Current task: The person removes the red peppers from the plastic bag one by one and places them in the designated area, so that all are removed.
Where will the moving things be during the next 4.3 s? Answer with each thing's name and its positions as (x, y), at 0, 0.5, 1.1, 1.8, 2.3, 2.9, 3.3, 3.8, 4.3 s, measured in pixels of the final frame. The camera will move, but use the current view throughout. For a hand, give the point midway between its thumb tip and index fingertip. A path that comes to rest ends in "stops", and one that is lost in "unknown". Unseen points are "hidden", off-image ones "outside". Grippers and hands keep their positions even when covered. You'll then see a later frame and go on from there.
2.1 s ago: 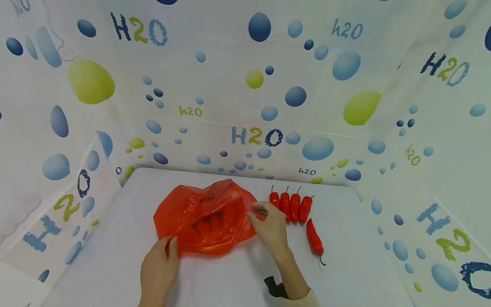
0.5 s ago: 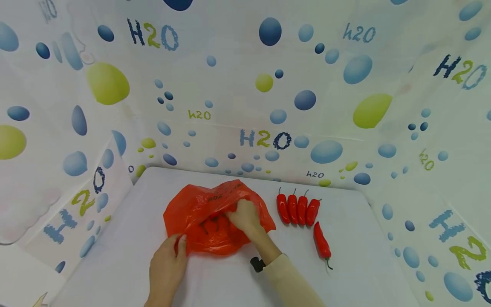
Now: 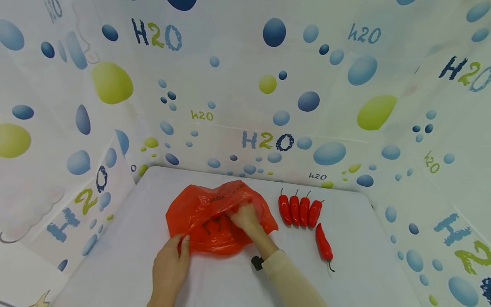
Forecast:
red chili pepper: hidden hidden hidden hidden (235, 209) (238, 209) (243, 209) (246, 209) (250, 208)
right hand: (223, 207) (222, 205) (224, 209) (230, 215) (231, 216) (234, 212) (238, 214) (244, 217) (249, 219)

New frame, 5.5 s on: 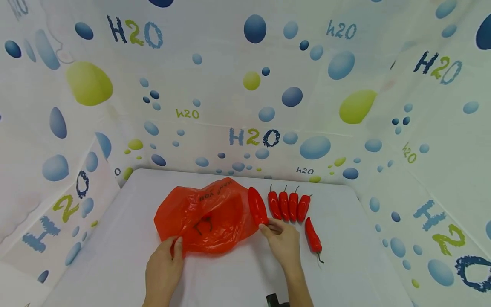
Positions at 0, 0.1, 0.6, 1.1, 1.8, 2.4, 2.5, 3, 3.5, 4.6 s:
red chili pepper: (257, 206) (260, 207) (275, 211) (286, 219) (295, 226) (300, 231) (301, 232) stops
right hand: (257, 222) (260, 222) (271, 225) (282, 232) (293, 240) (298, 246) (299, 247) stops

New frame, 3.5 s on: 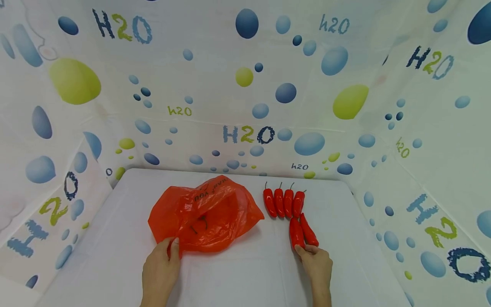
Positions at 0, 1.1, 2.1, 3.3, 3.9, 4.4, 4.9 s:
right hand: (295, 247) (297, 246) (279, 227) (234, 219) (222, 217) (212, 213) (203, 215)

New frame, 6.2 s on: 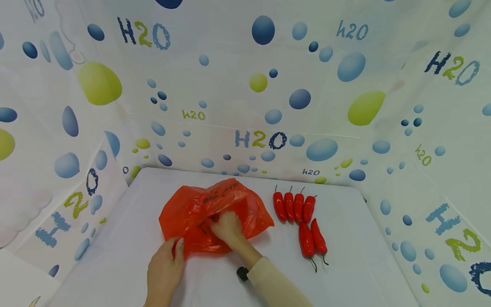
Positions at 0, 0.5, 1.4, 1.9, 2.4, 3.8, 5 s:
red chili pepper: (212, 212) (212, 212) (216, 210) (219, 211) (222, 211) (231, 213) (242, 215)
right hand: (203, 213) (205, 213) (210, 212) (214, 217) (217, 219) (228, 222) (239, 228)

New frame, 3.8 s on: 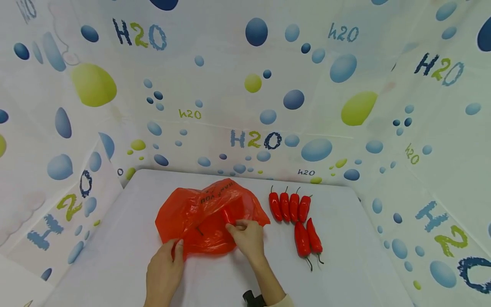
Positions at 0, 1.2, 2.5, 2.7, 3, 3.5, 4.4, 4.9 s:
red chili pepper: (228, 213) (240, 216) (268, 216) (273, 217) (282, 219) (290, 222) (296, 228) (297, 231)
right hand: (224, 223) (235, 228) (262, 230) (266, 230) (274, 232) (281, 236) (290, 243) (290, 245)

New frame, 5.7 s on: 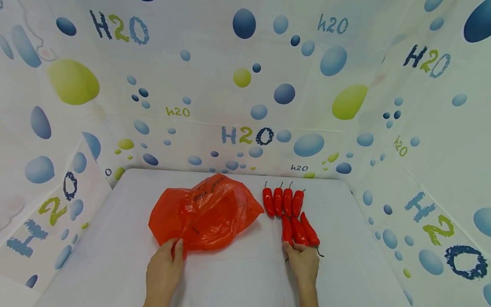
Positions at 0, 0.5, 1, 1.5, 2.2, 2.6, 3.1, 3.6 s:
right hand: (283, 244) (285, 243) (283, 237) (274, 225) (246, 216) (233, 212) (218, 210) (201, 216)

